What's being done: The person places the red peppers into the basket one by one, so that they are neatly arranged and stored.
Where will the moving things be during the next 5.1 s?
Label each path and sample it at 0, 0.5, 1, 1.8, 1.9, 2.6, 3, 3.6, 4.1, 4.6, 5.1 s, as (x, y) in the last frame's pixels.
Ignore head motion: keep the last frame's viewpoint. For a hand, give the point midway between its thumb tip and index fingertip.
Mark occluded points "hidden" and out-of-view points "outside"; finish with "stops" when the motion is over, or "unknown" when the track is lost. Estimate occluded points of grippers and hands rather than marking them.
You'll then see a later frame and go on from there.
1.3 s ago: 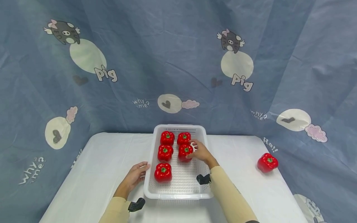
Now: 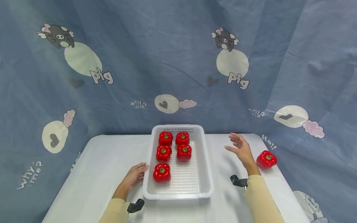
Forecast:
red bell pepper: (266, 160) (266, 160) (266, 160) (266, 160) (266, 160) (264, 160) (260, 160) (252, 159) (244, 159) (236, 157) (228, 155)
right hand: (222, 140) (244, 140) (263, 146) (266, 155) (265, 156) (262, 157) (258, 157) (250, 157) (241, 156) (233, 154) (225, 152)

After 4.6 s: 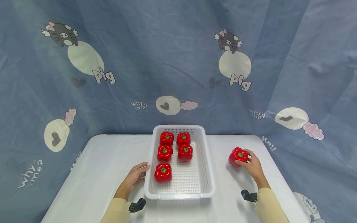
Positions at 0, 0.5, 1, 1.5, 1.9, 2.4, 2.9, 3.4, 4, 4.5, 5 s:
red bell pepper: (238, 157) (230, 155) (223, 152) (214, 149) (206, 150) (198, 154) (192, 159) (188, 162) (188, 168) stops
right hand: (234, 154) (226, 152) (218, 149) (209, 147) (200, 148) (193, 152) (186, 155) (183, 159) (182, 165) stops

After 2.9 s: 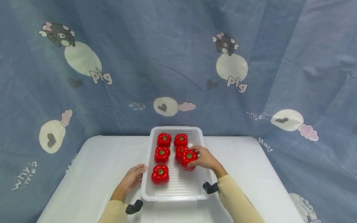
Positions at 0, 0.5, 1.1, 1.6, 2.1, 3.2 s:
red bell pepper: (189, 160) (186, 164) (185, 169) stops
right hand: (183, 157) (180, 160) (179, 166) (179, 167) (179, 168) (188, 160)

